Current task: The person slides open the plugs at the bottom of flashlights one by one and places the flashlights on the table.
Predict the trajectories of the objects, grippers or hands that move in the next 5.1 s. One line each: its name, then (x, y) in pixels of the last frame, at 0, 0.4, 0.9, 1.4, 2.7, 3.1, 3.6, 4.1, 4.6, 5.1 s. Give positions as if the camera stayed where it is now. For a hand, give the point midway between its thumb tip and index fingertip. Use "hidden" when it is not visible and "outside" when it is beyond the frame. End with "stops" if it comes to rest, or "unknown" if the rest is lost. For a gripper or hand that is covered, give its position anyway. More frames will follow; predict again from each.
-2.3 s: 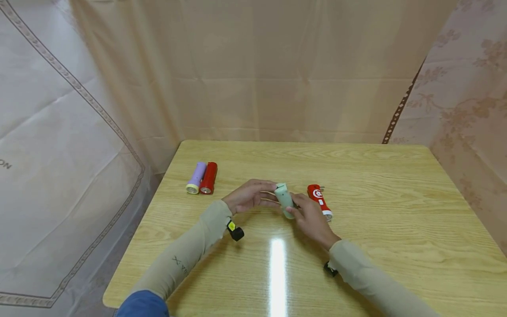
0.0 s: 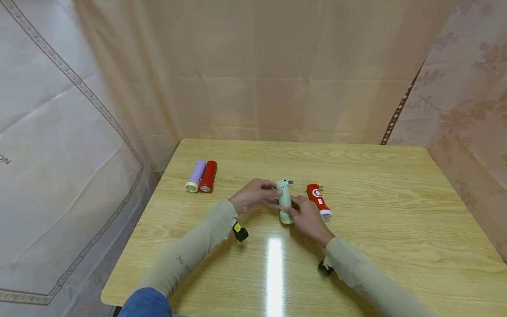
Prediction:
mint green flashlight: hidden (285, 201) (286, 198) (291, 197) (298, 196) stops
red and white flashlight with emblem: (318, 202) (318, 202) (318, 202) (321, 201) (327, 200) stops

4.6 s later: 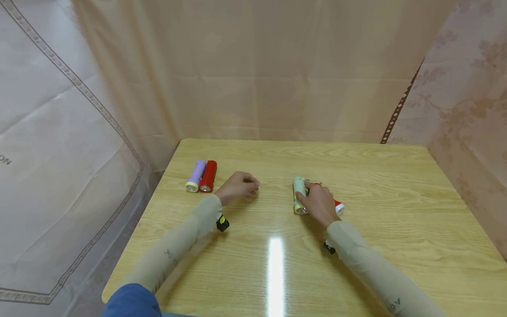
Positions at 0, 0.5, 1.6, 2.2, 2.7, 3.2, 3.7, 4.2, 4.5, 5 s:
left hand: (260, 186) (242, 184) (214, 171) (208, 169) (209, 171) (211, 171) (213, 173) (216, 176) stops

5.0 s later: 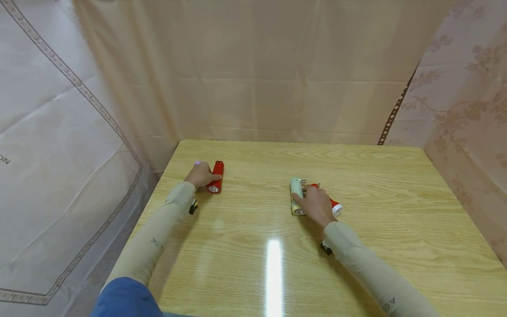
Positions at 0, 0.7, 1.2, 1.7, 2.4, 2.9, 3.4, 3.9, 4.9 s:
plain red flashlight: (216, 177) (218, 179) (222, 177) (227, 180) (239, 184) (246, 186) (249, 187) (251, 189) (256, 189)
left hand: (217, 179) (219, 181) (223, 181) (229, 182) (240, 185) (247, 188) (250, 189) (253, 190) (257, 190)
right hand: (297, 194) (297, 194) (297, 194) (298, 193) (298, 193) (298, 193) (298, 192) (298, 189) (280, 189)

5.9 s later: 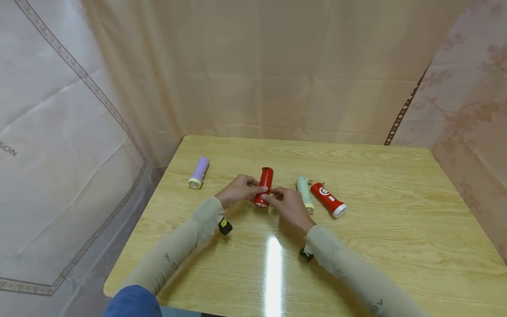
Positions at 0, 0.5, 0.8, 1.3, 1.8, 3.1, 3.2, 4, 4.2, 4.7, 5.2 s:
left hand: (265, 188) (263, 188) (263, 191) (262, 181) (264, 175) stops

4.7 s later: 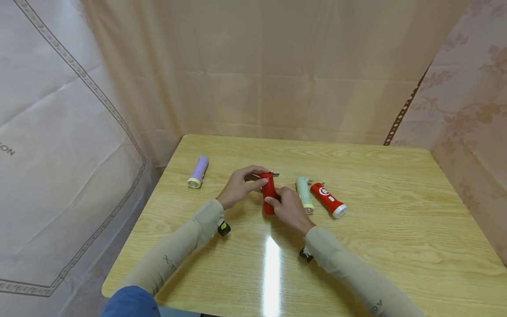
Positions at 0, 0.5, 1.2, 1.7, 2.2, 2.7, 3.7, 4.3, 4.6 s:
plain red flashlight: (269, 193) (269, 195) (269, 197) (271, 196) (274, 195) (277, 193) (279, 193) stops
left hand: (269, 177) (267, 177) (267, 182) (270, 184) (272, 183) (275, 185) stops
right hand: (267, 196) (268, 195) (269, 196) (272, 196) (274, 194) (277, 192) (280, 188) (283, 188) (285, 187)

